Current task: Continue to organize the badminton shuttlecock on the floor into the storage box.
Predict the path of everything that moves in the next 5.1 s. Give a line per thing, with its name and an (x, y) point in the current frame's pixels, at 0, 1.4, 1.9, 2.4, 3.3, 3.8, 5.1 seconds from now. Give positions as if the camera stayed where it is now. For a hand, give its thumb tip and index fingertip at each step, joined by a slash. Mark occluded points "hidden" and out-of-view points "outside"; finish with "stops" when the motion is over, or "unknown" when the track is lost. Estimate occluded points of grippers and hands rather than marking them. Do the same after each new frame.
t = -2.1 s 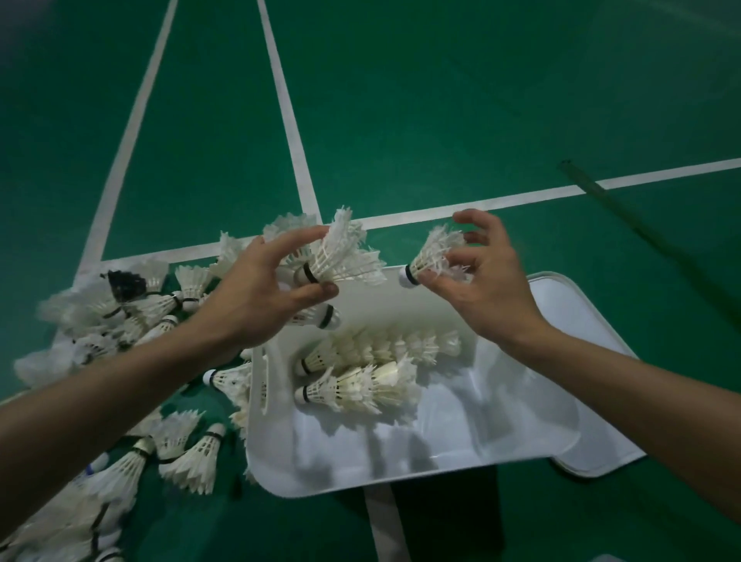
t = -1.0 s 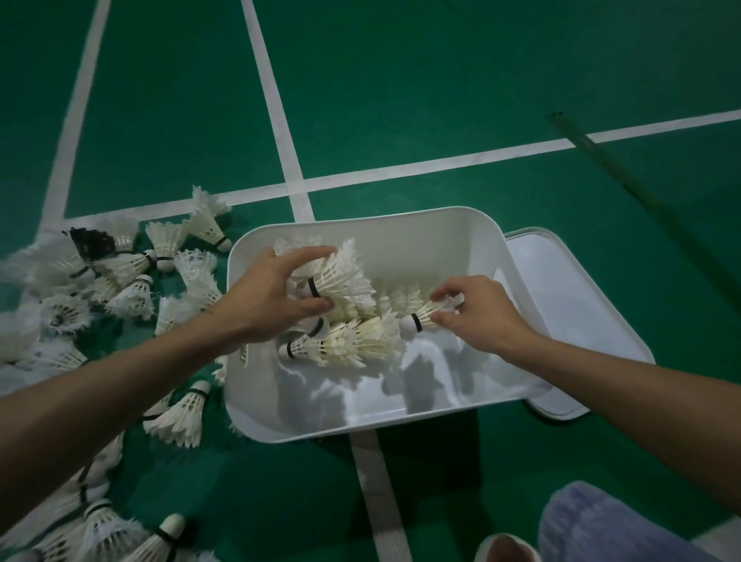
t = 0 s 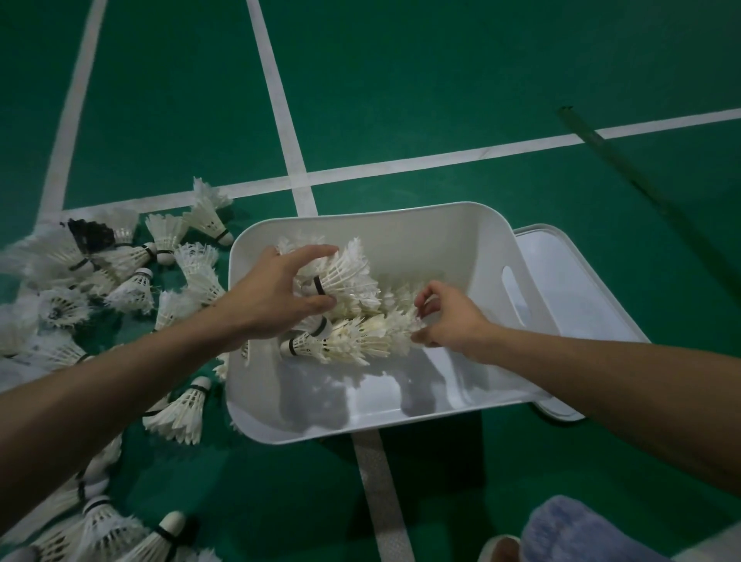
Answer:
white feather shuttlecock: (342, 273) (377, 304) (434, 302) (451, 328) (421, 329) (408, 322) (431, 331)
white feather shuttlecock: (299, 255) (347, 273) (365, 294) (363, 301) (355, 299) (353, 303) (460, 287)
translucent white shuttlecock: (310, 323) (335, 345) (342, 349) (341, 356) (337, 357) (336, 357) (368, 350)
left hand: (339, 295)/(343, 239) (376, 318)/(379, 265) (371, 324)/(379, 271) (366, 331)/(374, 282) (362, 330)/(369, 281) (359, 331)/(366, 284) (406, 330)/(414, 288)
right hand: (411, 342)/(418, 310) (383, 327)/(375, 281) (442, 310)/(434, 273) (468, 333)/(446, 296) (434, 347)/(406, 303) (402, 340)/(398, 314) (460, 289)/(468, 286)

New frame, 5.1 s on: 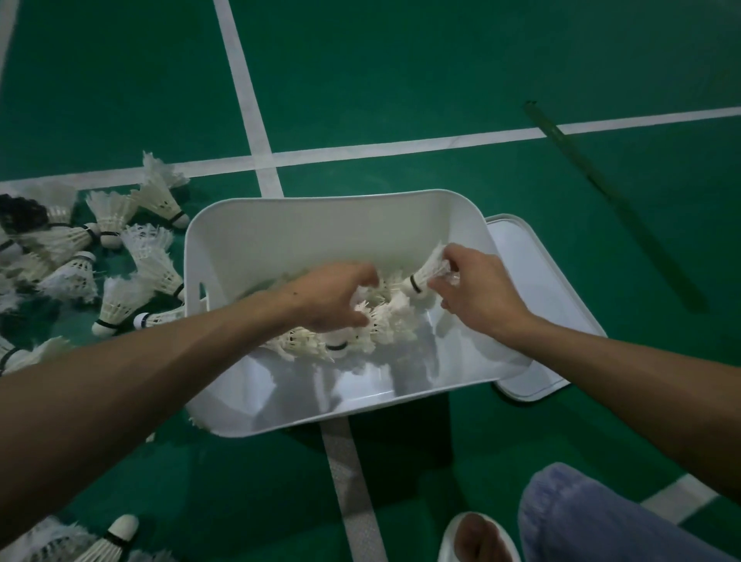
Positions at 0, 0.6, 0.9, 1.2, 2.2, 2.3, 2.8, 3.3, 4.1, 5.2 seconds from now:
white feather shuttlecock: (428, 273) (429, 291) (427, 288) (426, 292) (425, 305) (424, 307) (424, 302) (425, 307) (417, 317) (409, 308)
translucent white shuttlecock: (336, 337) (336, 342) (334, 344) (334, 346) hidden hidden (331, 347) (331, 345) (308, 370) (306, 354)
left hand: (375, 316)/(383, 274) (370, 329)/(409, 301) (369, 324)/(411, 306) (360, 324)/(405, 307) (349, 366)/(400, 308) (350, 366)/(400, 309) (350, 364)/(393, 316) (351, 361)/(393, 316) (335, 386)/(370, 349) (335, 361)/(357, 328)
right hand: (429, 276)/(436, 273) (432, 292)/(433, 286) (428, 290)/(427, 282) (435, 291)/(429, 256) (454, 304)/(436, 289) (452, 305)/(434, 290) (455, 303)/(432, 286) (451, 307)/(426, 299) (434, 331)/(410, 306) (421, 330)/(411, 280)

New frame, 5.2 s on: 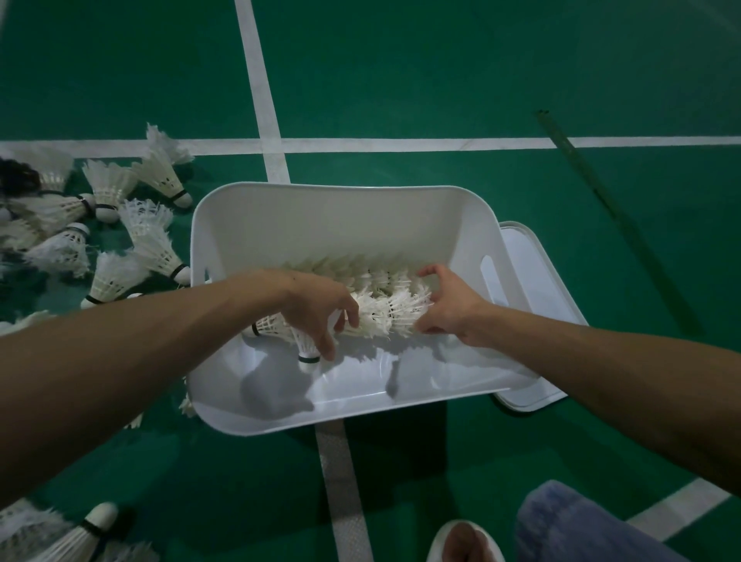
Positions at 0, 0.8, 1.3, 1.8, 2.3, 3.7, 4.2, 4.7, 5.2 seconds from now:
translucent white shuttlecock: (307, 348) (340, 325) (310, 336) (267, 370) (261, 370) (273, 384) stops
cream feather shuttlecock: hidden hidden hidden hidden hidden hidden hidden outside (16, 342)
left hand: (335, 357)/(359, 325) (366, 316)/(374, 259) (316, 318)/(333, 251) (220, 338)/(239, 247) (223, 342)/(242, 261) (214, 346)/(236, 259) (75, 379)/(71, 299) (124, 404)/(108, 332) (61, 397)/(47, 386)
right hand: (424, 332)/(417, 280) (348, 334)/(342, 268) (328, 318)/(335, 322) (289, 367)/(296, 358) (282, 375)/(289, 357) (292, 350)/(300, 321) outside (99, 416)/(123, 354) (139, 373)/(105, 339)

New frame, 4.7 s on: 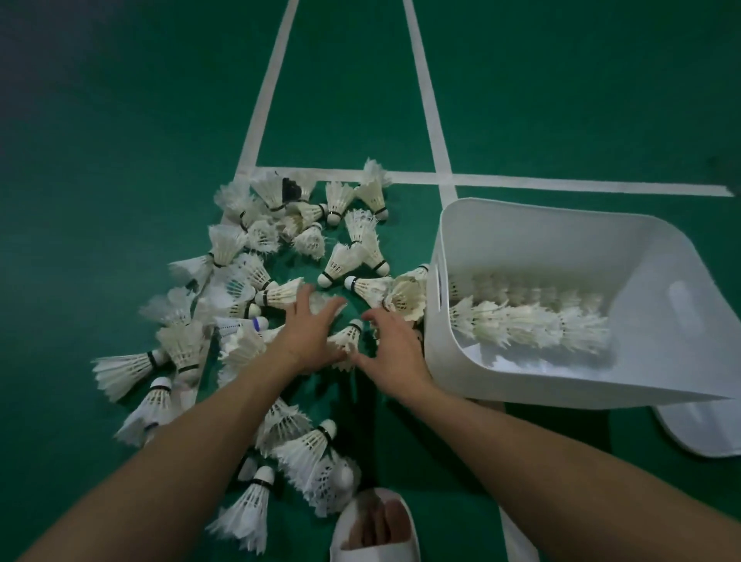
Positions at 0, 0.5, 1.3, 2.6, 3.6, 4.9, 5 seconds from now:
cream feather shuttlecock: (345, 343) (346, 348) (342, 323) (530, 208) (543, 309) (497, 359) (496, 357)
broad-feathered white shuttlecock: (405, 298) (405, 298) (362, 280) (497, 198) (528, 197) (526, 229) (527, 228)
ragged white shuttlecock: (328, 308) (328, 308) (304, 308) (519, 119) (542, 155) (535, 191) (535, 190)
cream feather shuttlecock: (281, 295) (296, 293) hidden (471, 136) (489, 175) (485, 206) (485, 205)
left hand: (349, 351)/(343, 298) (317, 335)/(308, 326) (312, 314)/(296, 307) (496, 177)/(501, 148) (524, 212)/(514, 192) (517, 240)/(504, 222) (518, 238)/(505, 220)
right hand: (346, 351)/(360, 313) (365, 330)/(346, 302) (363, 307)/(352, 292) (526, 186)/(530, 155) (573, 324)/(560, 313) (495, 366)/(503, 359) (493, 362)/(503, 352)

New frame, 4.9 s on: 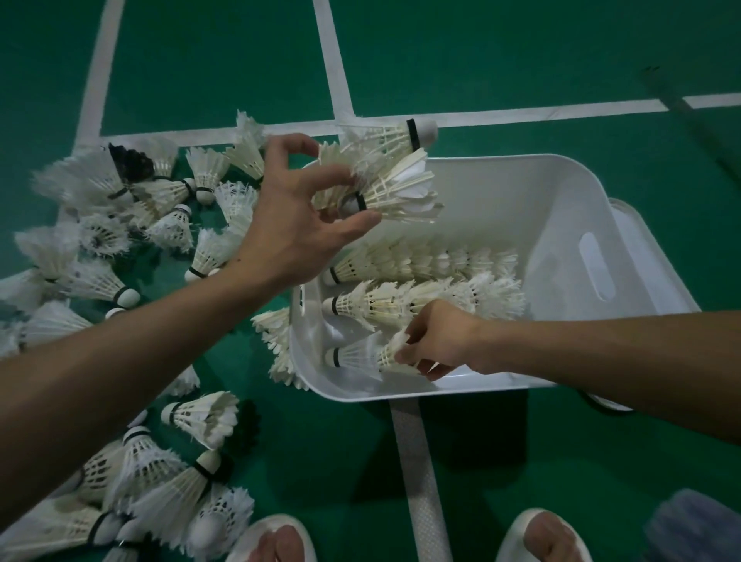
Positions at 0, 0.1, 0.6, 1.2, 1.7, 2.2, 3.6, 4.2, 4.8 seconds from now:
cream feather shuttlecock: (394, 350) (391, 348) (388, 352) (372, 347) (376, 352) stops
broad-feathered white shuttlecock: (396, 192) (396, 191) (393, 187) (389, 190) (395, 202) (409, 210) (404, 350) stops
ragged white shuttlecock: (388, 141) (388, 140) (387, 135) (383, 140) (388, 154) (401, 170) (396, 185) (408, 216) (432, 300)
cream feather shuttlecock: (336, 168) (335, 167) (333, 164) (332, 166) (340, 176) (353, 185) (347, 183) (361, 209) (375, 238)
left hand: (378, 211)/(360, 189) (379, 210)/(360, 186) (380, 208)/(364, 184) (376, 209)/(360, 184) (381, 218)/(362, 183) (396, 225)/(378, 190) (374, 195)/(368, 203) (388, 214)/(379, 215) (420, 266)/(414, 265)
right hand: (395, 357)/(404, 346) (392, 352)/(403, 339) (401, 356)/(402, 347) (385, 346)/(390, 332) (405, 339)/(406, 340) (429, 207)/(434, 192) (425, 347)/(427, 336) (432, 331)/(440, 319) (420, 273)/(423, 252)

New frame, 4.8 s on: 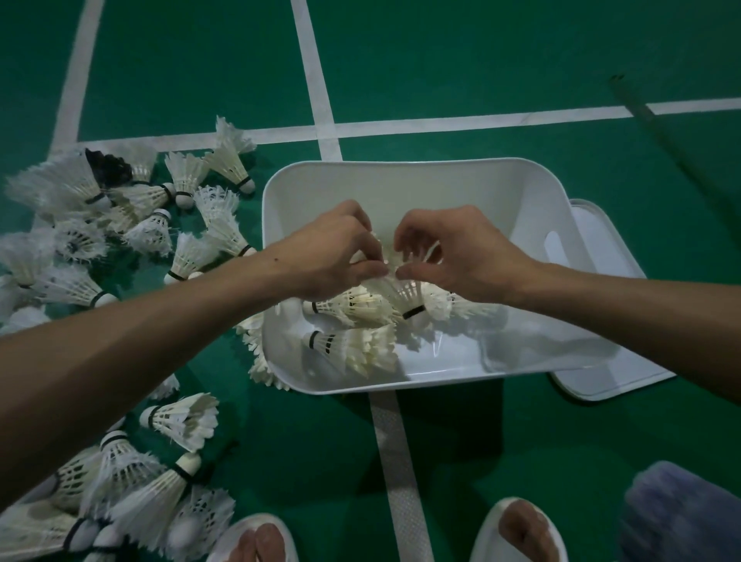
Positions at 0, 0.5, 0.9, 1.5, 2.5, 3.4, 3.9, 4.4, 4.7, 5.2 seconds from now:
ragged white shuttlecock: (405, 297) (435, 328) (439, 348) (407, 347) (421, 357) (395, 345) stops
cream feather shuttlecock: (350, 238) (362, 260) (359, 259) (360, 258) (358, 257) (372, 276) (395, 277) (457, 323) (473, 323) (431, 340)
left hand: (393, 264)/(389, 263) (372, 264)/(376, 249) (373, 261)/(377, 249) (373, 261)/(376, 249) (373, 265)/(377, 252) (390, 294)/(404, 255) (411, 306)/(411, 248) (359, 301)/(347, 251) (337, 284)/(318, 256) (339, 276)/(324, 251)
right hand: (394, 271)/(396, 250) (449, 321)/(444, 294) (456, 333)/(448, 328) (421, 342)/(424, 322) (436, 348)/(436, 324) (412, 333)/(418, 311) (410, 288)/(418, 270) (486, 321)/(477, 305) (502, 315)/(493, 302) (453, 344)/(447, 319)

